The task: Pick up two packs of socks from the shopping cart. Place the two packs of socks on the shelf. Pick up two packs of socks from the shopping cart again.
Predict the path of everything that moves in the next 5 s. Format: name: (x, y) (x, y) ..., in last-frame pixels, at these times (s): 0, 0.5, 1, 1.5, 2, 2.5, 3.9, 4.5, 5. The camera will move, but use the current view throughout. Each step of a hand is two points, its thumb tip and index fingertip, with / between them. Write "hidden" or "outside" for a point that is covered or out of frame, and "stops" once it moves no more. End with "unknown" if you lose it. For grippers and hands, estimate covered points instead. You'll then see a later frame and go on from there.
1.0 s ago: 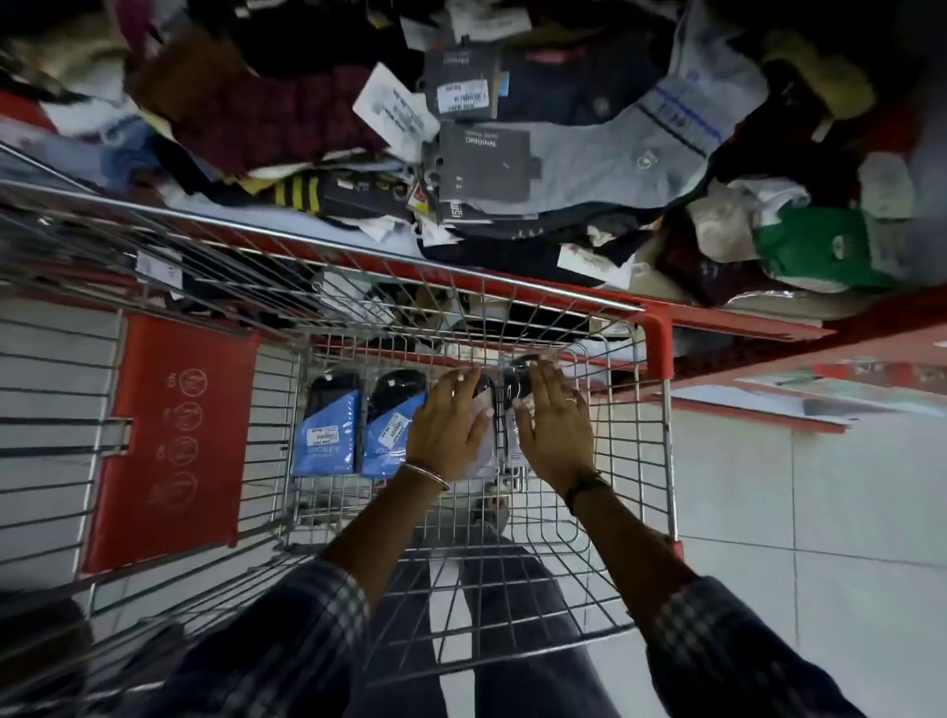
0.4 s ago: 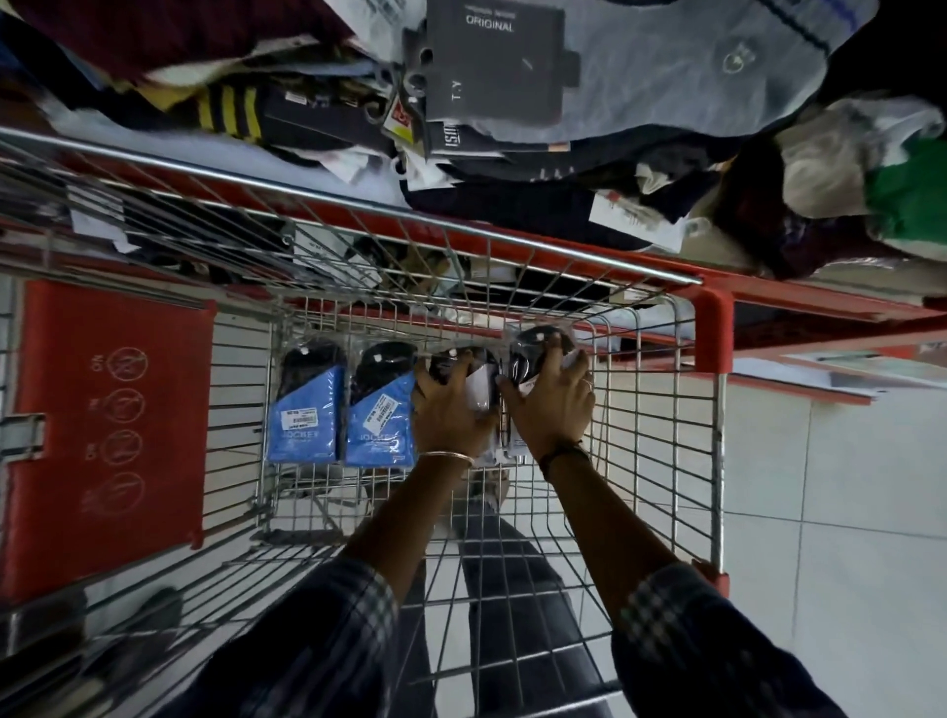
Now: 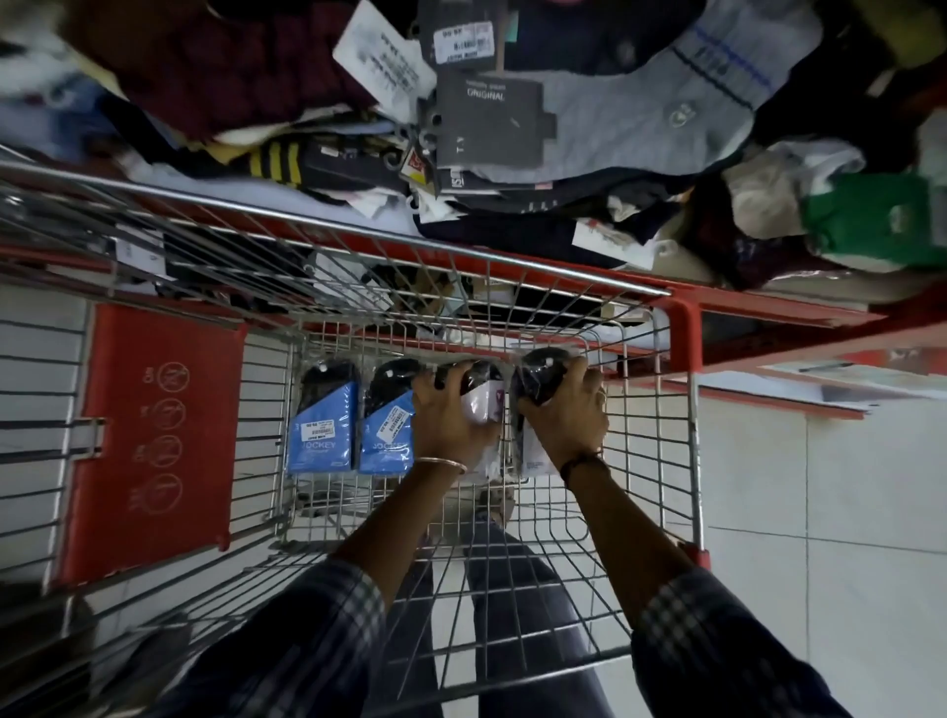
grey and black Reebok sock pack: (472, 416) (434, 390) hidden hidden hidden hidden hidden hidden hidden
grey and black Reebok sock pack: (543, 404) (571, 398) hidden hidden hidden hidden hidden hidden hidden
blue and black Jockey sock pack: (389, 417) (389, 417) (389, 417) hidden hidden hidden (368, 415) (425, 423) (423, 428)
left hand: (498, 424)/(468, 367) (489, 426)/(421, 328) unknown
right hand: (514, 397)/(572, 366) (525, 389)/(628, 361) unknown

